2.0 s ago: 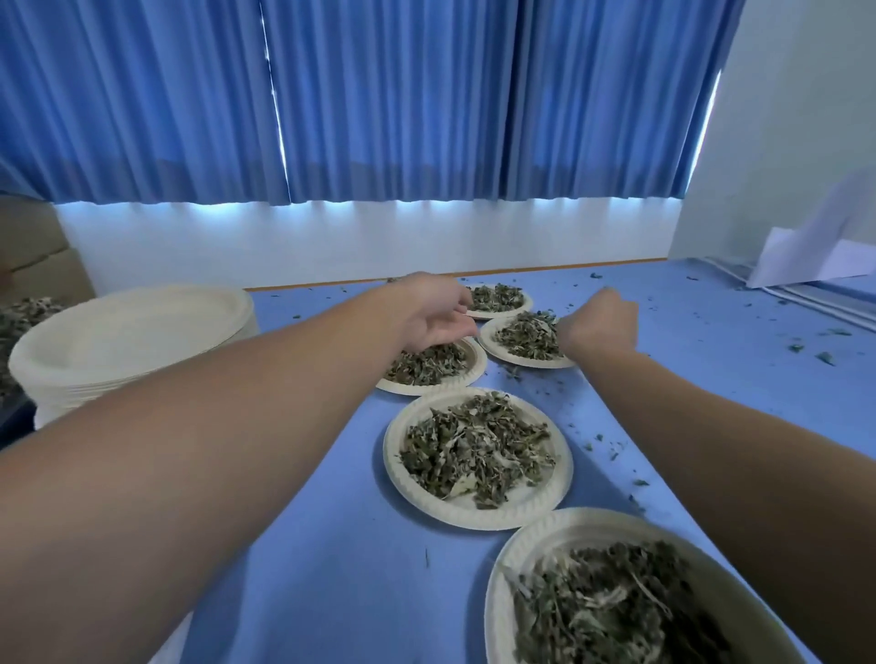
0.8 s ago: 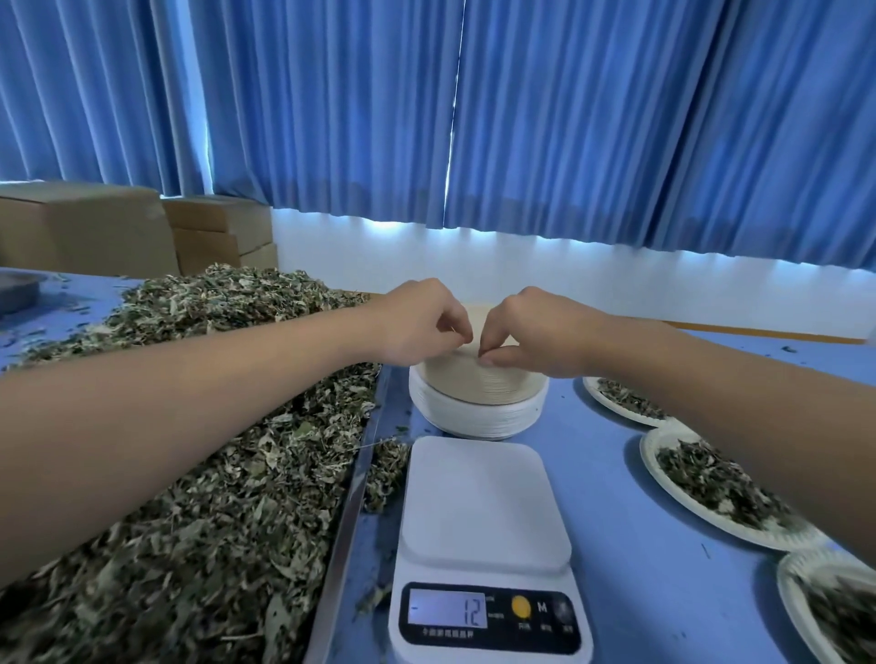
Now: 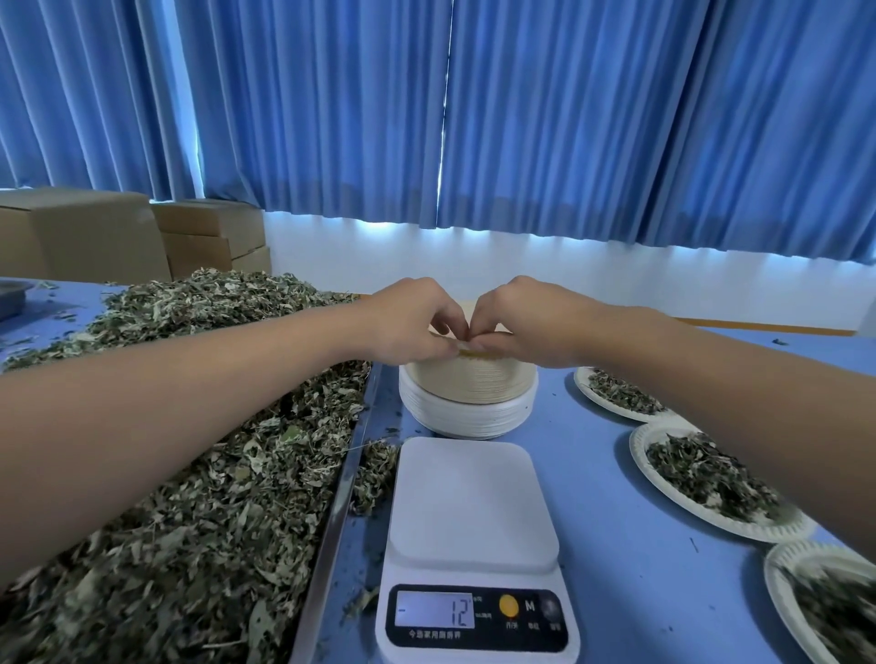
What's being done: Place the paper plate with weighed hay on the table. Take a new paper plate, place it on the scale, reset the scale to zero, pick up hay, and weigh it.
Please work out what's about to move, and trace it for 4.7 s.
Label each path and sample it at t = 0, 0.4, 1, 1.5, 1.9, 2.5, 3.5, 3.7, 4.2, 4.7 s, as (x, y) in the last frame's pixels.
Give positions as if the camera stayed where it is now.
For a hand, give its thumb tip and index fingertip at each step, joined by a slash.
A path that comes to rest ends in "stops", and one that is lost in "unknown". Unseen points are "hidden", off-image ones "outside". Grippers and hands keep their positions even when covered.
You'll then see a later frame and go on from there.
beige paper plate: (468, 329) (469, 326) (472, 491) stops
handful of dried hay: hidden hidden hidden hidden hidden (333, 349) (469, 484) (470, 477) stops
left hand: (454, 347)/(470, 344) (466, 345)/(471, 345) (448, 574)/(464, 550) (316, 488)/(344, 418) (311, 453)/(344, 398) (319, 372)/(327, 313) (492, 494)/(485, 457) (441, 413)/(435, 413) (318, 450)/(328, 405) (327, 404)/(328, 376)
right hand: (473, 342)/(482, 355) (474, 351)/(480, 344) (485, 574)/(477, 557) (583, 428)/(571, 468) (575, 431)/(565, 465) (574, 433)/(565, 466) (575, 436)/(565, 469) stops

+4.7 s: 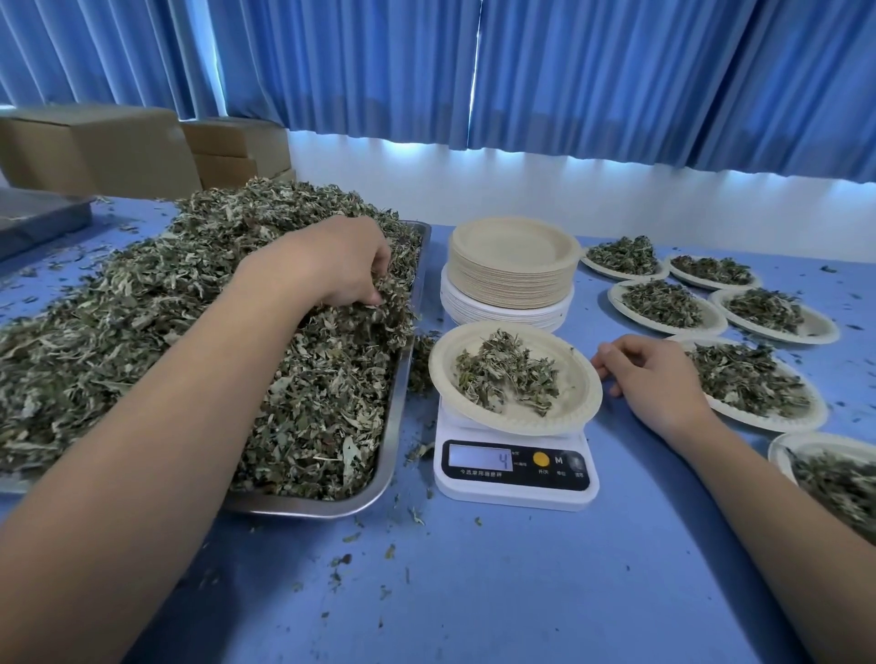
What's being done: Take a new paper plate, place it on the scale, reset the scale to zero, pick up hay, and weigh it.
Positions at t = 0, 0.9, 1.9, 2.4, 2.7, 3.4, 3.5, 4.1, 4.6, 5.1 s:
beige paper plate: (515, 378) (515, 378) (515, 378) (515, 378) (515, 378) (515, 378) (515, 378) (515, 378) (515, 378) (598, 353)
left hand: (383, 299)/(382, 276) (416, 309)/(438, 284) (381, 325)/(382, 299) (371, 299)/(381, 296) (424, 268)/(429, 256) (552, 288)/(541, 317) (531, 275)/(515, 310) (378, 377)/(365, 343) (481, 321)/(454, 322) (542, 308)/(534, 298)
right hand: (604, 343)/(593, 367) (602, 344)/(593, 368) (602, 344)/(593, 368) (603, 346)/(594, 368) (603, 345)/(593, 369) (604, 346)/(595, 368) (603, 345)/(595, 368) (604, 347)/(595, 369) (587, 337)/(586, 374) (647, 339)/(644, 360)

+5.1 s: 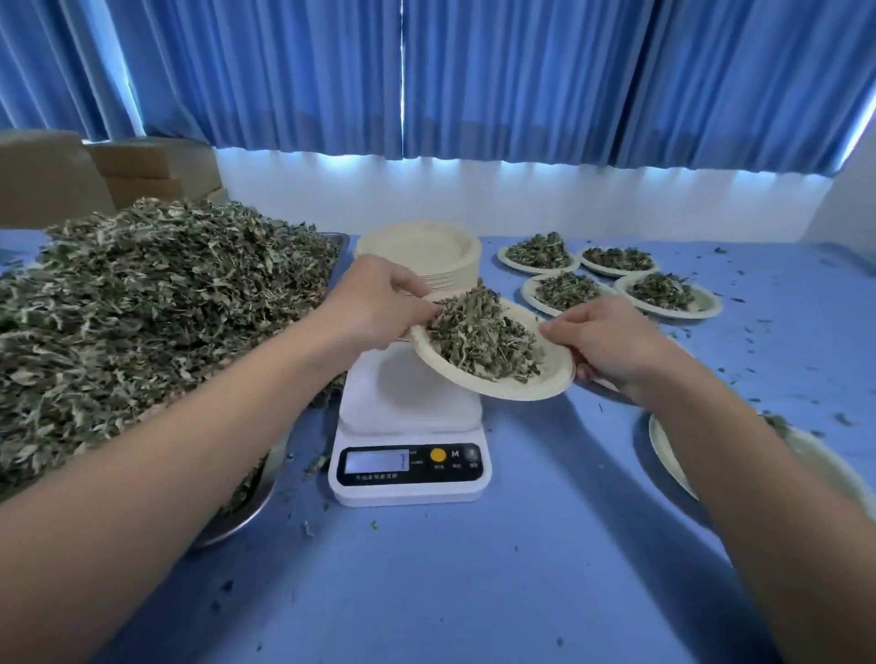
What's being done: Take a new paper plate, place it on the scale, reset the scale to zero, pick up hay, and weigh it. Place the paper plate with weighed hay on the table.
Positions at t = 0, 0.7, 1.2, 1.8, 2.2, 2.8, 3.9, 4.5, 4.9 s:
beige paper plate: (493, 346) (750, 351) (733, 362) (721, 355) stops
beige paper plate: (418, 248) (418, 248) (418, 248) (418, 248) (418, 248) (412, 245) (397, 367) (417, 369) (417, 369)
left hand: (436, 308)/(429, 299) (675, 323)/(667, 318) (710, 296)/(709, 304) (639, 242)/(641, 266) (415, 219)/(425, 238) (386, 245)/(402, 248) (396, 416)/(406, 405) (290, 386)/(301, 326) (272, 369)/(268, 353)
right hand: (540, 328)/(539, 348) (810, 335)/(814, 354) (809, 365)/(817, 385) (640, 263)/(649, 279) (439, 245)/(436, 256) (418, 264)/(422, 271) (423, 412)/(424, 409) (502, 322)/(499, 353) (497, 333)/(503, 372)

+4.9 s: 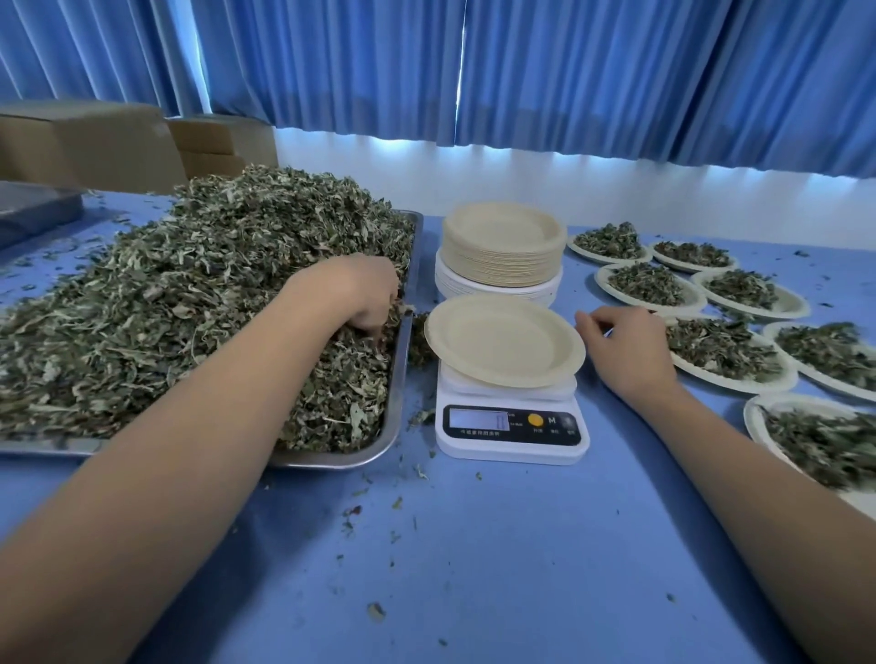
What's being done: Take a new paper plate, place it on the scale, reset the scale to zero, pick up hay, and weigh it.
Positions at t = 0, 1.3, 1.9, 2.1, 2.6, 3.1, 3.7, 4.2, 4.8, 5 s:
handful of dried hay: hidden (469, 290) (493, 344) (493, 344) (493, 344) (493, 344) (493, 344) (493, 344) hidden hidden
handful of dried hay: hidden hidden hidden hidden hidden hidden hidden (451, 274) (496, 327) hidden
left hand: (372, 329)/(366, 315) (461, 279)/(482, 260) (383, 285)/(379, 282) (378, 359)/(372, 324) (383, 355)/(381, 325) (380, 313)/(371, 290) (370, 279)/(381, 267) (443, 277)/(451, 250) (379, 305)/(392, 292) (380, 353)/(375, 336)

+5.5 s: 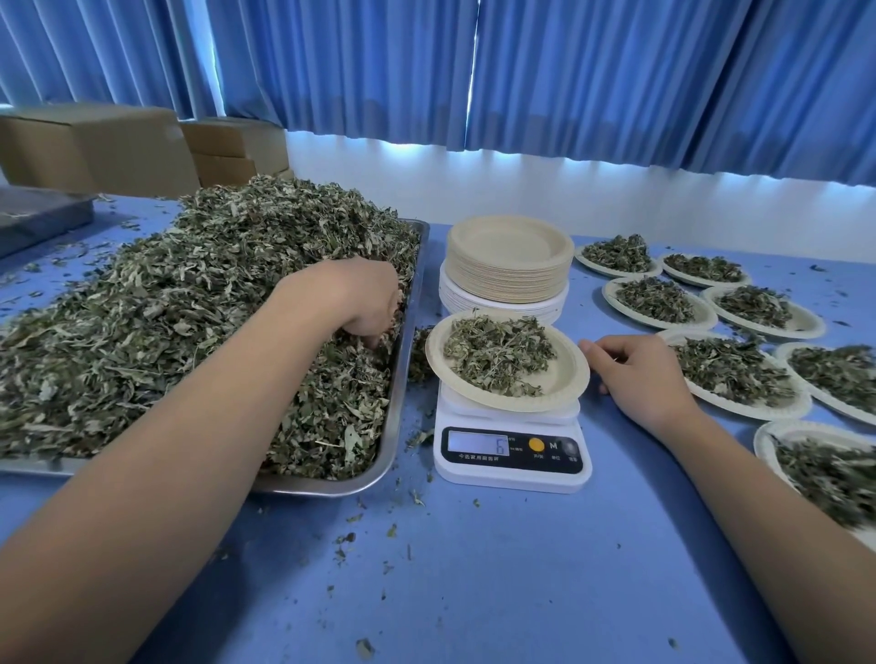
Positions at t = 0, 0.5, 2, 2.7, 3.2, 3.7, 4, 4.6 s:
beige paper plate: (508, 359) (508, 359) (508, 359) (508, 359) (508, 359) (508, 359) (521, 363) (791, 389)
left hand: (373, 335)/(380, 335) (380, 333)/(381, 321) (379, 368)/(370, 354) (374, 325)/(372, 304) (371, 306)/(378, 304) (453, 313)/(440, 324) (459, 324)/(455, 327) (693, 335)/(697, 345)
right hand: (583, 340)/(586, 376) (584, 340)/(585, 375) (580, 338)/(583, 375) (581, 339)/(585, 375) (580, 339)/(582, 375) (583, 323)/(576, 353) (577, 344)/(576, 362) (862, 381)/(867, 395)

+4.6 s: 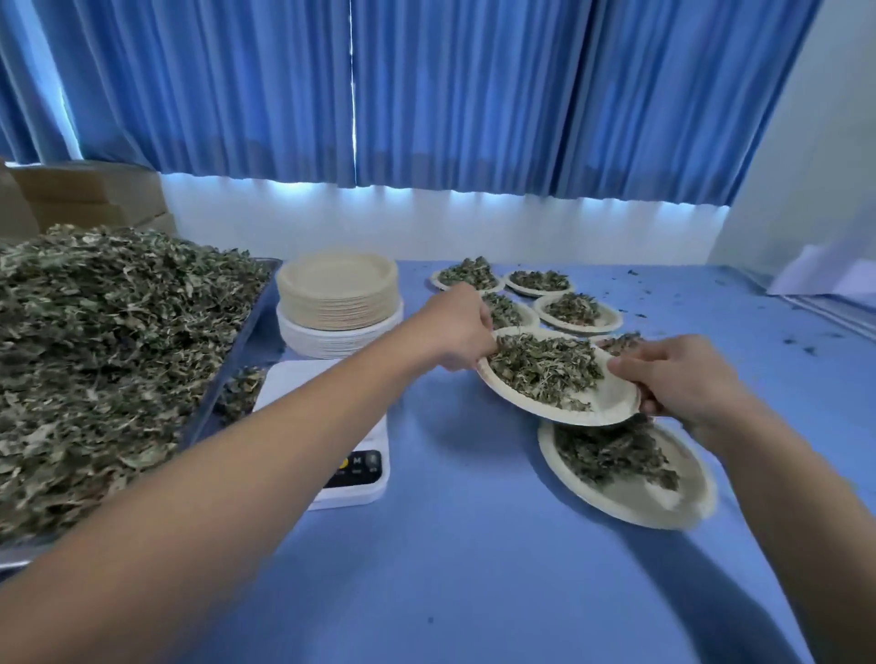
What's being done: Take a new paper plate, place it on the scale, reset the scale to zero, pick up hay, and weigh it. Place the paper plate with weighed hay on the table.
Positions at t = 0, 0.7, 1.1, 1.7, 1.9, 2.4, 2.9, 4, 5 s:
beige paper plate: (557, 375) (717, 426) (752, 440) (740, 448) (740, 448) hidden hidden hidden hidden
beige paper plate: (338, 274) (338, 274) (338, 274) (338, 274) (338, 274) (338, 274) (330, 273) (330, 271) (318, 381)
left hand: (477, 340)/(486, 349) (655, 390)/(639, 384) (680, 408)/(671, 399) (662, 397)/(663, 395) (651, 366)/(646, 369) (339, 277)/(349, 286) (301, 283)/(309, 283) (311, 286)/(326, 284) (283, 432)/(310, 420)
right hand: (609, 361)/(614, 372) (782, 430)/(782, 438) (823, 445)/(821, 453) (819, 430)/(806, 428) (696, 369)/(694, 380) (365, 280)/(361, 288) (324, 291)/(332, 298) (323, 287)/(328, 296) (322, 429)/(318, 419)

